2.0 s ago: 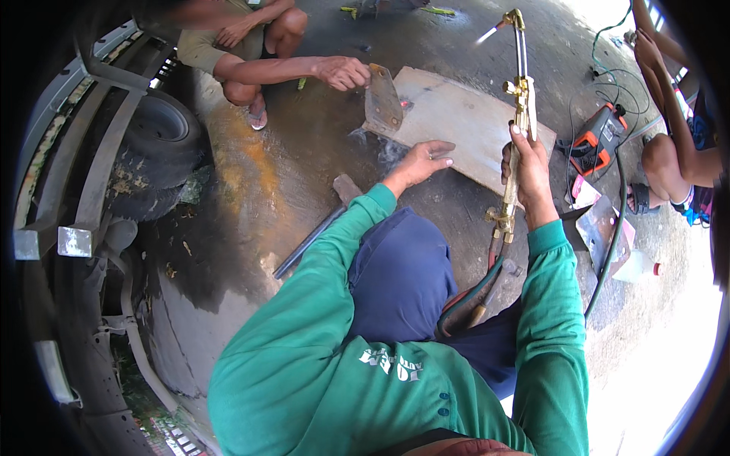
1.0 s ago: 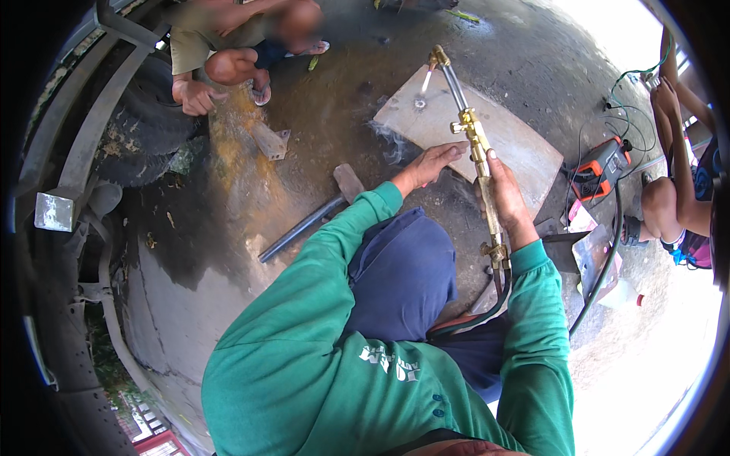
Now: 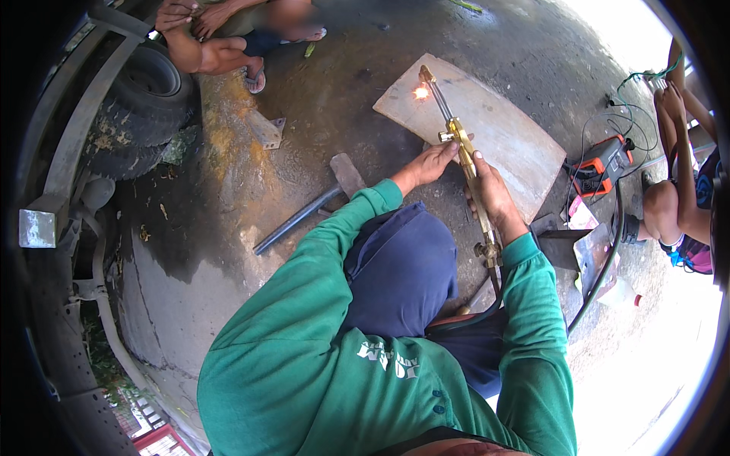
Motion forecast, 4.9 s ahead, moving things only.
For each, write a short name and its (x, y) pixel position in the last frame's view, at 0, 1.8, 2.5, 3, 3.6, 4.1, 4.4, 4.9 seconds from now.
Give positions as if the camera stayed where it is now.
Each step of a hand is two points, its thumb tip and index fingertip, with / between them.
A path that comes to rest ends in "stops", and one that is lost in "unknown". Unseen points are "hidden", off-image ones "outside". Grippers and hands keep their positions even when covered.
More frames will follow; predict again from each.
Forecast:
brass gas cutting torch: (464, 150) (464, 152) (465, 152) (464, 151) (540, 126) (548, 142) (564, 146) (546, 157)
small pink and yellow lighter: hidden hidden hidden hidden hidden (407, 165) (409, 177) (411, 195)

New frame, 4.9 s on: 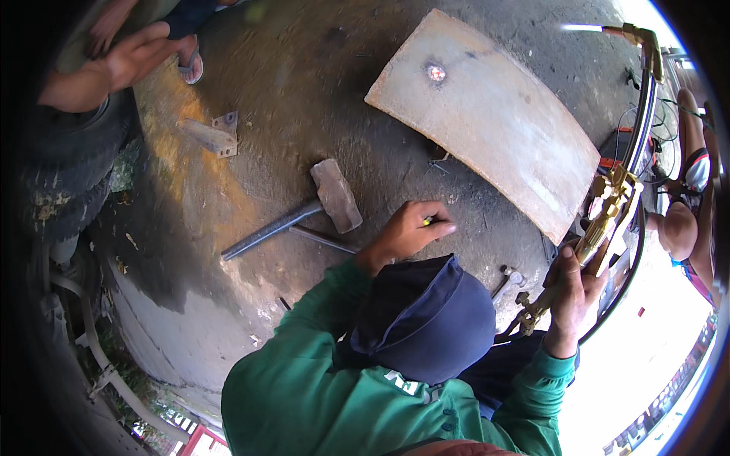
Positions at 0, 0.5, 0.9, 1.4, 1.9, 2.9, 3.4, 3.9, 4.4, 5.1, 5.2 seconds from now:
brass gas cutting torch: (610, 214) (546, 195) (498, 183) (499, 182) stops
small pink and yellow lighter: (428, 221) (466, 202) (471, 190) (465, 192) stops
left hand: (450, 232)/(452, 226) (487, 225)/(506, 179) (497, 193)/(500, 180) (499, 191)/(491, 181) (497, 188)/(487, 184) stops
right hand: (567, 249)/(584, 223) (550, 251)/(531, 213) (521, 214)/(493, 215) (520, 208)/(491, 216) (518, 205)/(490, 223) (518, 207)/(488, 215) (519, 207)/(490, 217) (521, 205)/(491, 226) stops

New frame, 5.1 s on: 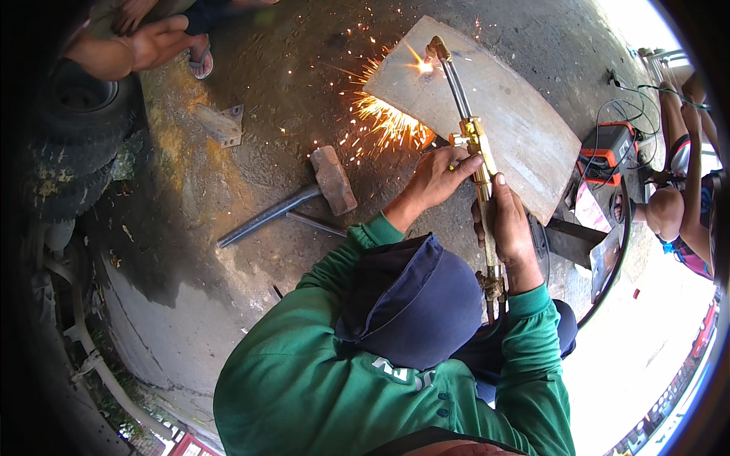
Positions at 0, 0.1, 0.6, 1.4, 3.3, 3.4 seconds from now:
brass gas cutting torch: (480, 154) (480, 154) (481, 155) (481, 156) (556, 176) (564, 176)
small pink and yellow lighter: (452, 166) (452, 167) (451, 167) (451, 169) (430, 207) (426, 206)
left hand: (481, 160)/(472, 169) (480, 160)/(472, 169) (481, 162)/(472, 169) (482, 163)/(474, 169) (455, 212)/(451, 209) (451, 214)/(447, 212)
right hand: (501, 174)/(475, 196) (501, 173)/(476, 197) (502, 174)/(477, 200) (503, 176)/(476, 197) (554, 233)/(534, 200) (552, 231)/(540, 199)

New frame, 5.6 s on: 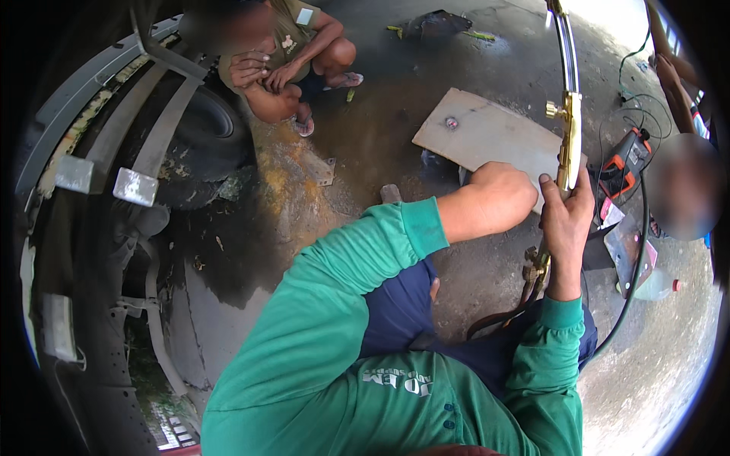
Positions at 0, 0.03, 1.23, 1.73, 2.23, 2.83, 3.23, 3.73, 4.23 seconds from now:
brass gas cutting torch: (569, 142) (568, 139) (563, 145) (564, 139) (542, 140) (551, 136) (520, 132) (494, 165) (490, 169)
small pink and yellow lighter: hidden hidden hidden hidden (435, 183) (451, 170) (461, 162) (472, 180) hidden
left hand: (515, 205)/(513, 202) (515, 208)/(512, 205) (473, 200)/(474, 196) (382, 241)/(378, 256) (454, 172)/(458, 165) (411, 215)/(421, 219) (473, 176)/(478, 159) (487, 175)/(490, 175) (482, 168)/(484, 167)
right hand: (546, 178)/(560, 162) (543, 173)/(559, 157) (546, 174)/(555, 166) (548, 173)/(554, 162) (531, 169)/(537, 171) (535, 161)/(542, 159) (513, 154)/(517, 161) (502, 170)/(492, 189) (497, 174)/(487, 191)

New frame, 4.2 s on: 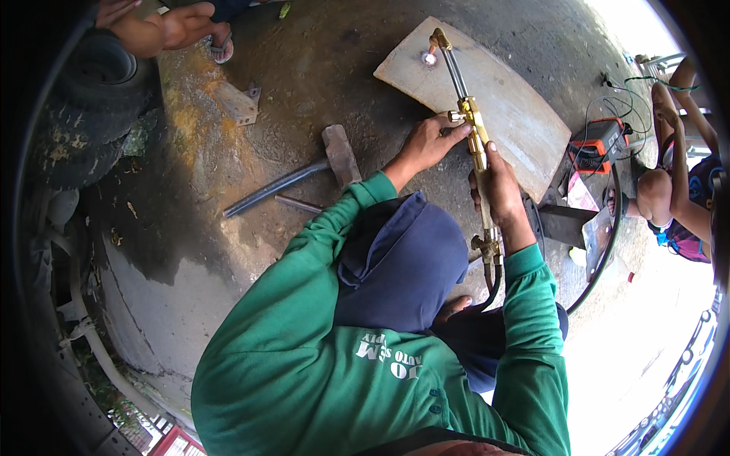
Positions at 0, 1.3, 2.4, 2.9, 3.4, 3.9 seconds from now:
left hand: (468, 129)/(463, 124) (459, 131)/(446, 129) stops

